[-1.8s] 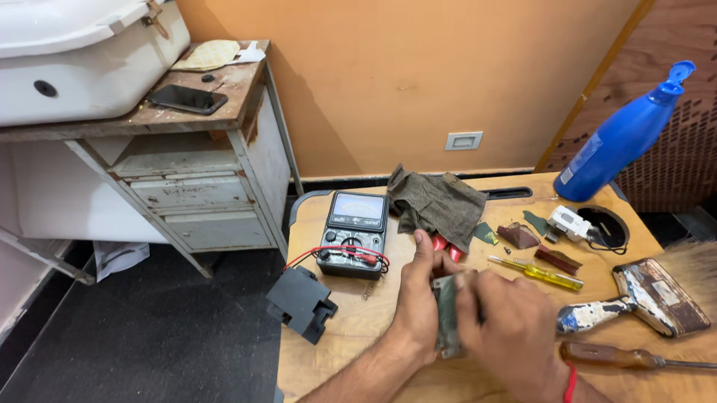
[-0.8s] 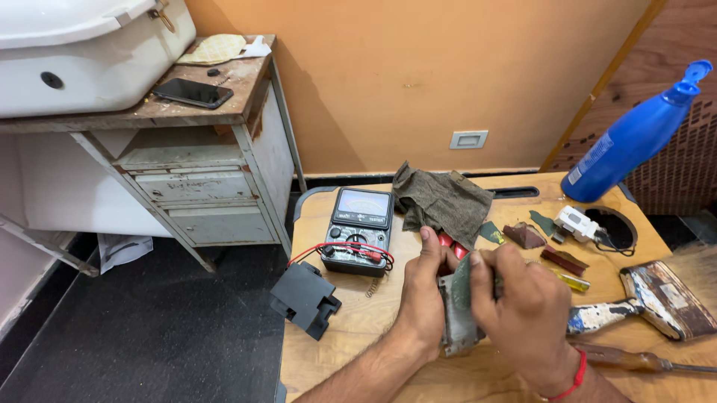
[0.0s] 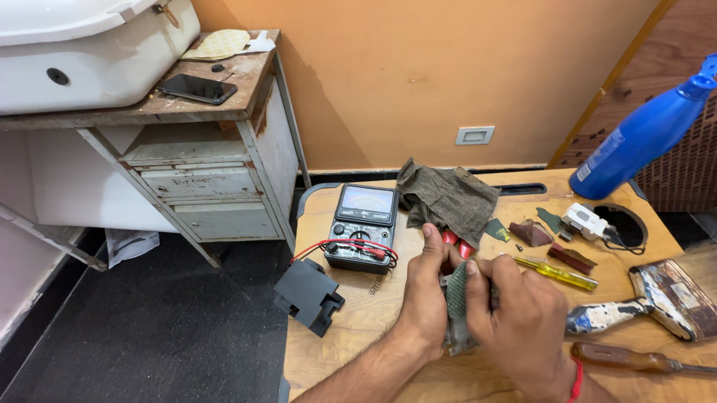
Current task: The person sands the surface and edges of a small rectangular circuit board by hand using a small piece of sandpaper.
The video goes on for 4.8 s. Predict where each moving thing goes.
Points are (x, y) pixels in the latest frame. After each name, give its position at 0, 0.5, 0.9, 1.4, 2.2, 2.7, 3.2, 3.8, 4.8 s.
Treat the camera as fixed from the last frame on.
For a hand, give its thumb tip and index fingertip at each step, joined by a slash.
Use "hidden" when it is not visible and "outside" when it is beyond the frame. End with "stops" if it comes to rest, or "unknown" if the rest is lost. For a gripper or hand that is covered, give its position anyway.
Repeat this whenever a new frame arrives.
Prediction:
green sandpaper piece: (457, 291) (466, 280) (451, 304) (465, 288) (463, 300) (471, 275) (452, 316) (455, 318) (454, 323)
right hand: (474, 259)/(487, 269) (478, 256)/(494, 270) (468, 267)/(481, 283) (474, 267)/(492, 284) (475, 269)/(490, 280) (481, 256)/(500, 270) (464, 284)/(478, 294) (463, 288)/(480, 301) (467, 289)/(484, 304)

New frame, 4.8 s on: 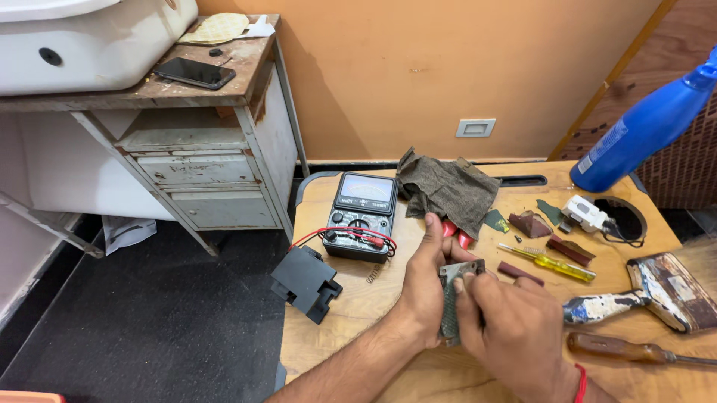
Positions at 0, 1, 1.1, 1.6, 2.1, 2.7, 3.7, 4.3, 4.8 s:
green sandpaper piece: (450, 310) (453, 290) (467, 271) (461, 289) (470, 267) (467, 278) (465, 272) (467, 268) (457, 281)
right hand: (464, 277)/(481, 291) (467, 262)/(484, 278) (475, 253)/(491, 267) (473, 258)/(488, 271) (482, 245)/(497, 258) (481, 253)/(494, 261) (474, 248)/(490, 261) (477, 245)/(494, 258) (470, 255)/(488, 264)

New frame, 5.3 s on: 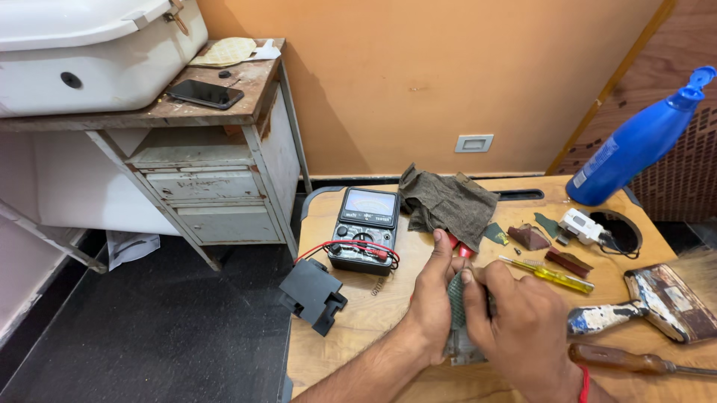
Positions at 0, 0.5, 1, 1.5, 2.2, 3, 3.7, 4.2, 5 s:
green sandpaper piece: (457, 300) (474, 288) (469, 298) (472, 301) (472, 298) (460, 307) (485, 296) (481, 297) (467, 321)
left hand: (435, 230)/(470, 274) (430, 233)/(470, 282) (429, 232)/(468, 278) (425, 232)/(467, 275) (437, 229)/(473, 272) (439, 236)/(472, 282) (447, 242)/(480, 295) (452, 241)/(484, 293) (457, 231)/(480, 289)
right hand: (468, 270)/(485, 281) (484, 266)/(500, 277) (483, 270)/(498, 282) (480, 277)/(496, 287) (483, 269)/(496, 278) (474, 285)/(482, 286) (493, 272)/(509, 278) (489, 273)/(506, 280) (478, 293)/(493, 295)

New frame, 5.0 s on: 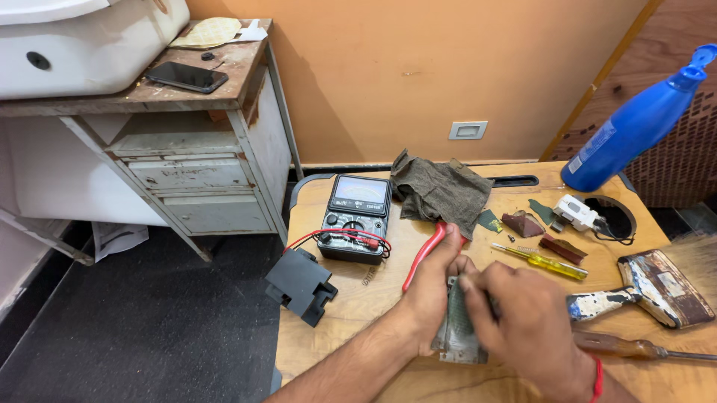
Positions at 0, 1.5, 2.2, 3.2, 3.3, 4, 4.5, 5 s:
grey rectangular metal-backed board: (460, 325) (462, 307) (460, 306) (464, 310) (463, 309) (463, 314) stops
green sandpaper piece: (458, 309) (480, 273) (475, 275) (472, 275) (467, 286) (475, 275) (466, 293) (479, 278)
left hand: (448, 217)/(471, 276) (429, 230)/(470, 272) (439, 231)/(470, 267) (445, 229)/(470, 262) (451, 225)/(472, 268) (447, 237)/(467, 277) (448, 232)/(466, 270) (446, 223)/(484, 277)
right hand: (469, 280)/(485, 282) (486, 253)/(507, 265) (487, 253)/(503, 263) (484, 251)/(500, 261) (481, 257)/(496, 266) (486, 247)/(502, 257) (477, 264)/(495, 273) (486, 251)/(503, 256)

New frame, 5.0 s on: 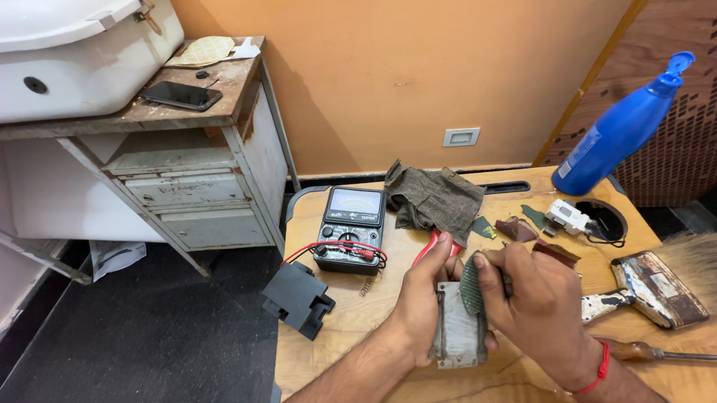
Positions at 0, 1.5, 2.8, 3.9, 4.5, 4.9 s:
grey rectangular metal-backed board: (460, 325) (463, 328) (463, 328) (459, 318) (452, 315) (449, 310)
green sandpaper piece: (472, 285) (462, 310) (486, 275) (465, 307) (459, 304) (453, 301)
left hand: (438, 232)/(478, 284) (428, 241)/(472, 284) (433, 237)/(471, 287) (431, 230)/(463, 274) (420, 228)/(457, 269) (420, 228)/(452, 266)
right hand: (478, 259)/(494, 263) (466, 287)/(476, 281) (490, 252)/(508, 258) (472, 278)/(485, 285) (470, 274)/(485, 282) (463, 275)/(475, 285)

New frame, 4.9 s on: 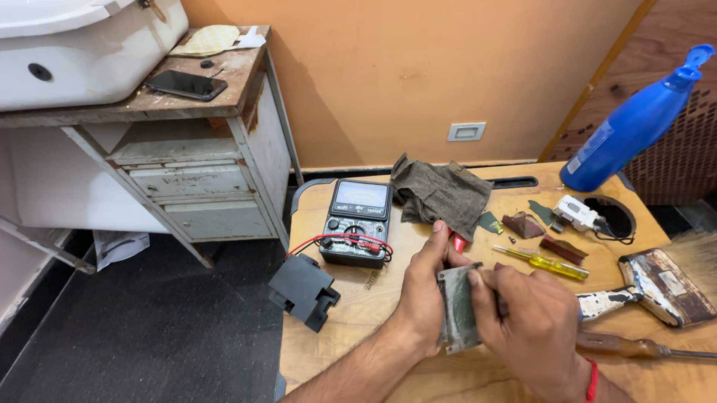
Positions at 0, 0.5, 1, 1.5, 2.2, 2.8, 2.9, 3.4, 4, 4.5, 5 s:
grey rectangular metal-backed board: (459, 310) (467, 316) (462, 313) (465, 318) (463, 315) (462, 315) (466, 317) (468, 318) (473, 313) (481, 312) (494, 303)
green sandpaper piece: (464, 301) (481, 276) (466, 301) (476, 286) (468, 303) (467, 311) (475, 301) (494, 287) (533, 289) (510, 309) (523, 289)
left hand: (432, 226)/(463, 266) (432, 243)/(473, 284) (439, 222)/(474, 268) (438, 233)/(478, 287) (447, 218)/(477, 271) (442, 222)/(471, 273) (442, 227)/(472, 277) (441, 230)/(474, 276) (429, 226)/(497, 272) (442, 238)/(492, 275) (465, 251)/(515, 269)
right hand: (475, 275)/(488, 285) (491, 256)/(506, 270) (480, 271)/(495, 285) (486, 263)/(501, 275) (484, 273)/(501, 287) (478, 283)/(497, 298) (483, 272)/(504, 289) (502, 259)/(519, 271) (540, 263)/(523, 248) (504, 297)/(512, 275) (533, 259)/(545, 266)

